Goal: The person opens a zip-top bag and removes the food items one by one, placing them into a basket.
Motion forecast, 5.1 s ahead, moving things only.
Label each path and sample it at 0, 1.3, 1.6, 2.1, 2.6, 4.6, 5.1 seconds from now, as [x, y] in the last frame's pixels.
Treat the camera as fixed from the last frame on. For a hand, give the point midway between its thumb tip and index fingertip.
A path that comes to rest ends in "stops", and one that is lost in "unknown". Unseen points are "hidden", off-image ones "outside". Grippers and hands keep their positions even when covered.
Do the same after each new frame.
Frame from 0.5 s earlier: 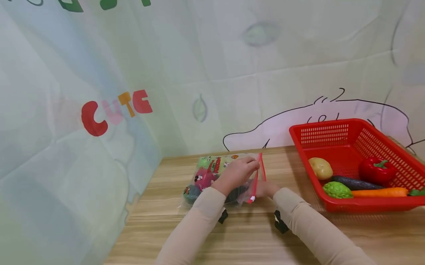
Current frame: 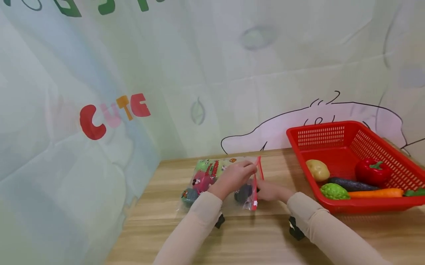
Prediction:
smooth near-black avocado: [244, 194] hidden hidden [344, 171] stops

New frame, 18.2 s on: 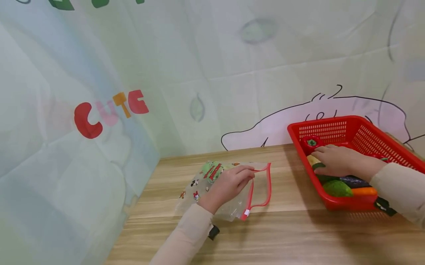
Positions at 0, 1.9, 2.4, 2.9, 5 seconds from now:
yellow-green pear: hidden hidden hidden [244, 197] [352, 149]

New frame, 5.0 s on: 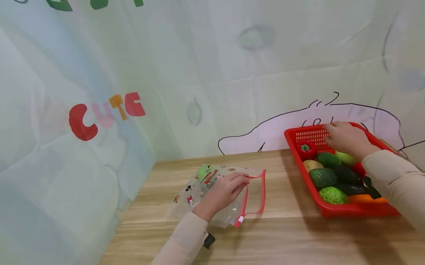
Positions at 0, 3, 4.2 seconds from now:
small light green cabbage: [205, 173] [240, 203] [325, 129]
right hand: [314, 137] [232, 201] [316, 130]

